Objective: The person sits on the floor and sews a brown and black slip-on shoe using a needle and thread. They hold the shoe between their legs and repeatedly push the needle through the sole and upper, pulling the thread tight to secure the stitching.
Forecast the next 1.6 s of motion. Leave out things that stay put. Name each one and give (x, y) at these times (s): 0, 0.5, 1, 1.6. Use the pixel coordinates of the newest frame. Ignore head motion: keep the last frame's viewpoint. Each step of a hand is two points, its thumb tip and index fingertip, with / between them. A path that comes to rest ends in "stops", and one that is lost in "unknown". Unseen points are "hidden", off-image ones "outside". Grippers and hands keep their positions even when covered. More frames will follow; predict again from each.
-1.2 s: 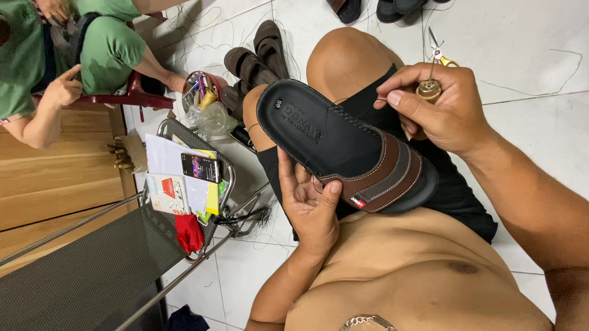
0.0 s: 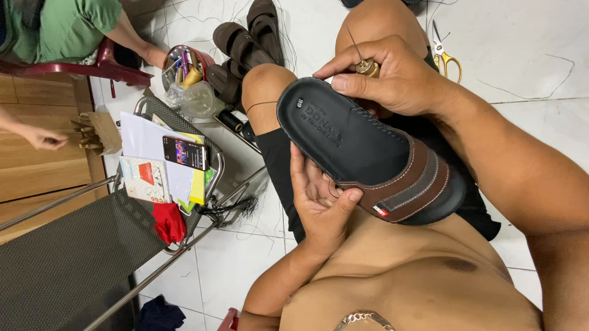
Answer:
brown and black slide sandal: (370, 153) (398, 166) (399, 169) (401, 173)
sewing awl with brass-tipped handle: (367, 68) (357, 84) (353, 88) (351, 90)
left hand: (358, 194)/(296, 145) (370, 202)/(337, 162) (367, 203)/(334, 164) (364, 208)/(332, 170)
right hand: (334, 87)/(318, 81) (331, 112)/(319, 111) (329, 115)/(317, 115) (326, 117)/(316, 117)

